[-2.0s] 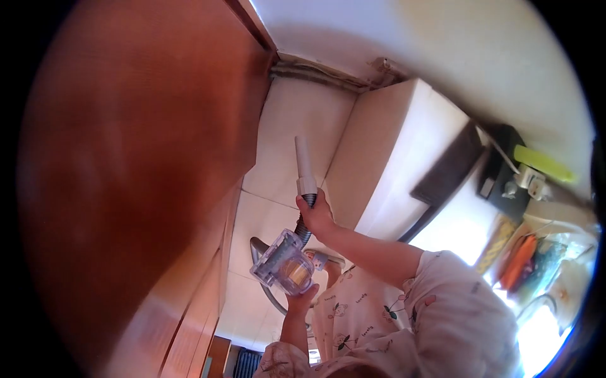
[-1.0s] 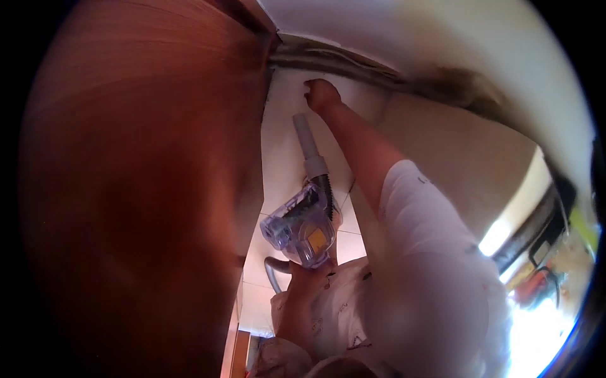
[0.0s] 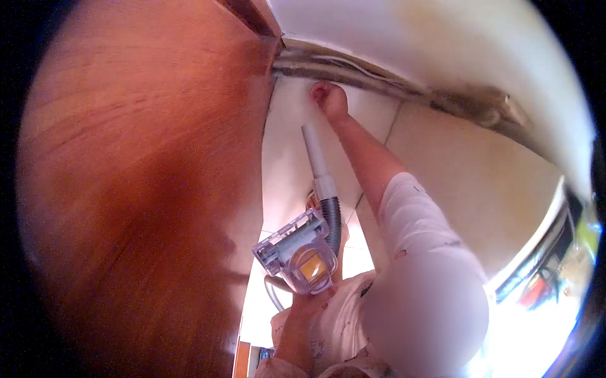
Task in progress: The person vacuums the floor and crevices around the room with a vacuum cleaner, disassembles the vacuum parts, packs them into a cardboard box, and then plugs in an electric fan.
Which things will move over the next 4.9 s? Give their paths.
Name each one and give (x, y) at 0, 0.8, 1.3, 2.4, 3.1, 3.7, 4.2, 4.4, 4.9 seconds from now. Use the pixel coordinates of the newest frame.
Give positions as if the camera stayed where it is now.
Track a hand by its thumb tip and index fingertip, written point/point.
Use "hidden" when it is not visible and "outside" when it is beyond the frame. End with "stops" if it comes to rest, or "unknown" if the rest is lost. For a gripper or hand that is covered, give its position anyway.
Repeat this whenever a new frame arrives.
grey vacuum hose with white tube: (329, 200) (341, 203) (343, 206) (367, 225) outside hidden hidden hidden hidden
clear purple vacuum brush head: (298, 255) (313, 260) (313, 263) (327, 278) outside hidden hidden hidden hidden
left hand: (334, 286)/(322, 267) (349, 289)/(339, 275) (352, 290)/(341, 274) (362, 313)/(353, 294) outside unknown
right hand: (311, 90)/(310, 85) (305, 92)/(304, 90) (328, 113)/(326, 114) (382, 114)/(368, 102) outside unknown

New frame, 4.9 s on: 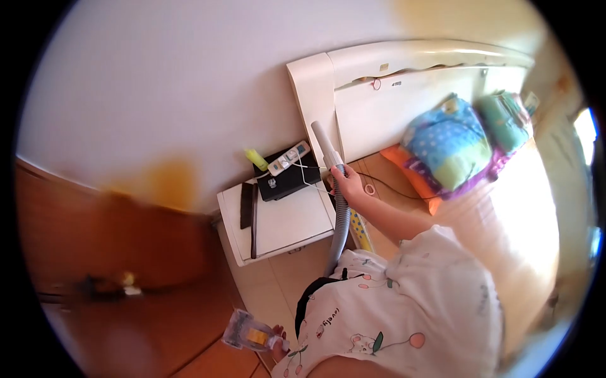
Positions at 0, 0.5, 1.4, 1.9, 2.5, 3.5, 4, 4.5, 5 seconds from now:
grey vacuum hose with white tube: (338, 170) (348, 175) (330, 255) (270, 343) outside outside outside outside outside
clear purple vacuum brush head: hidden hidden (290, 363) outside outside outside outside outside outside
right hand: (333, 168)/(332, 171) (343, 172)/(345, 178) (323, 253)/(327, 257) (268, 349)/(266, 340) outside outside outside outside outside

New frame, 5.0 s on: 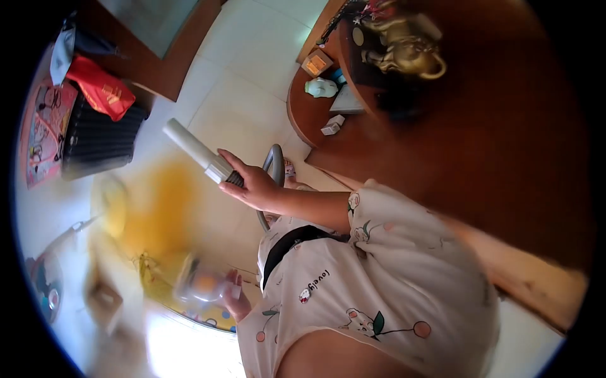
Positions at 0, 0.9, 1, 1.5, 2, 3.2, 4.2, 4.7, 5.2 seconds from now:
grey vacuum hose with white tube: (232, 178) (347, 75) (352, 64) (345, 47) (356, 102) (382, 98) (377, 91) (377, 91) (469, 75)
clear purple vacuum brush head: (201, 284) (141, 230) (148, 223) (166, 207) (160, 201) (171, 197) (167, 183) (164, 181) (160, 175)
left hand: (225, 290)/(227, 275) (166, 244)/(166, 229) (175, 239)/(174, 224) (191, 221)/(190, 207) (183, 217)/(184, 205) (194, 220)/(193, 206) (190, 210)/(186, 197) (190, 208)/(192, 198) (186, 205)/(187, 195)
right hand: (225, 185)/(229, 149) (357, 59)/(351, 64) (360, 50)/(352, 55) (359, 32)/(347, 38) (368, 92)/(350, 96) (393, 87)/(376, 92) (388, 83)/(375, 86) (388, 78)/(376, 84) (486, 71)/(485, 77)

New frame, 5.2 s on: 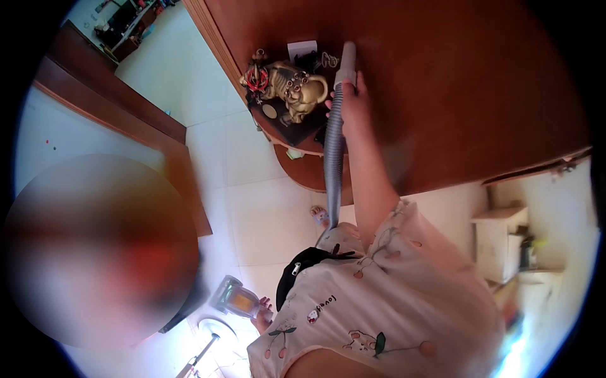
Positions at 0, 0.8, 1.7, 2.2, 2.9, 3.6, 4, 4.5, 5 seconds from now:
grey vacuum hose with white tube: (341, 94) (340, 96) (341, 101) (313, 144) (180, 247) (276, 356) outside outside outside
clear purple vacuum brush head: (236, 299) (231, 282) (234, 279) (227, 284) (239, 346) outside outside outside outside
left hand: (261, 306)/(260, 300) (256, 286)/(257, 281) (256, 286)/(257, 281) (257, 252)/(261, 244) (228, 277)/(233, 266) outside outside outside outside
right hand: (344, 80)/(357, 74) (340, 67)/(336, 81) (343, 83)/(346, 81) (310, 135)/(318, 102) (156, 266)/(141, 210) (285, 362)/(254, 361) outside outside outside

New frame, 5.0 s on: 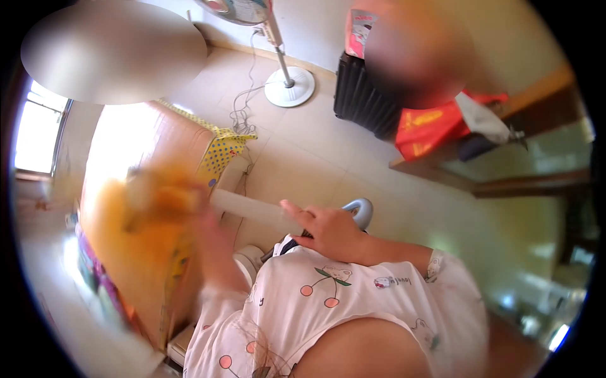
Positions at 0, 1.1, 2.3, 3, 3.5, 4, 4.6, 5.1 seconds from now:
grey vacuum hose with white tube: (305, 229) (189, 73) (139, 76) (160, 53) (164, 56) (167, 57) stops
clear purple vacuum brush head: (161, 194) (158, 80) (157, 35) (179, 34) (178, 35) (176, 33) hidden hidden
open cardboard box: hidden (195, 40) (195, 40) (195, 40) (195, 40) (195, 40) (175, 35) (177, 30)
left hand: (163, 197)/(172, 192) (186, 71)/(179, 71) (138, 77)/(131, 85) (147, 65)/(143, 69) (151, 66)/(148, 70) (153, 64)/(150, 67) (158, 59)/(155, 63) (164, 59)/(161, 63)
right hand: (297, 237)/(289, 200) (188, 64)/(176, 60) (163, 35)/(164, 37) (181, 32)/(182, 33) (179, 36)/(181, 36) (178, 29)/(183, 31) (175, 26)/(178, 28) (196, 35)/(200, 36)

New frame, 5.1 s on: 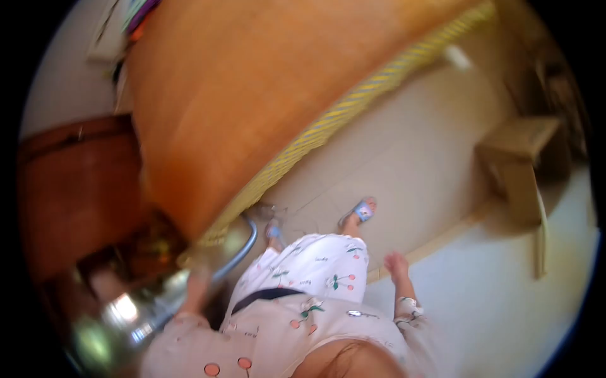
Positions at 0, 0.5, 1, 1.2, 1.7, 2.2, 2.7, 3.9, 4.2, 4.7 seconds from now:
grey vacuum hose with white tube: (225, 268) (170, 297) (139, 297) (138, 288) (138, 210) (155, 189) (157, 191) (162, 229) (189, 261) (256, 285)
white vacuum cleaner canister: (160, 193) (160, 193) (160, 193) (160, 193) (160, 193) (157, 193) (171, 208) (246, 290) (308, 298) (380, 273)
left hand: (207, 269)/(197, 264) (160, 294)/(157, 297) (136, 292)/(135, 293) (133, 286)/(133, 286) (131, 259)/(132, 258) (144, 198)/(140, 196) (156, 214)/(156, 216) (220, 311)/(227, 312) (286, 326)/(294, 326) (371, 298)/(376, 298)
right hand: (398, 251)/(394, 252) (332, 254)/(339, 251) (159, 278)/(156, 269) (146, 293)/(141, 286) (132, 207)/(137, 204) (153, 185)/(155, 183) (154, 185)/(156, 183) (152, 232)/(155, 228) (179, 268)/(178, 262) (256, 288)/(253, 289)

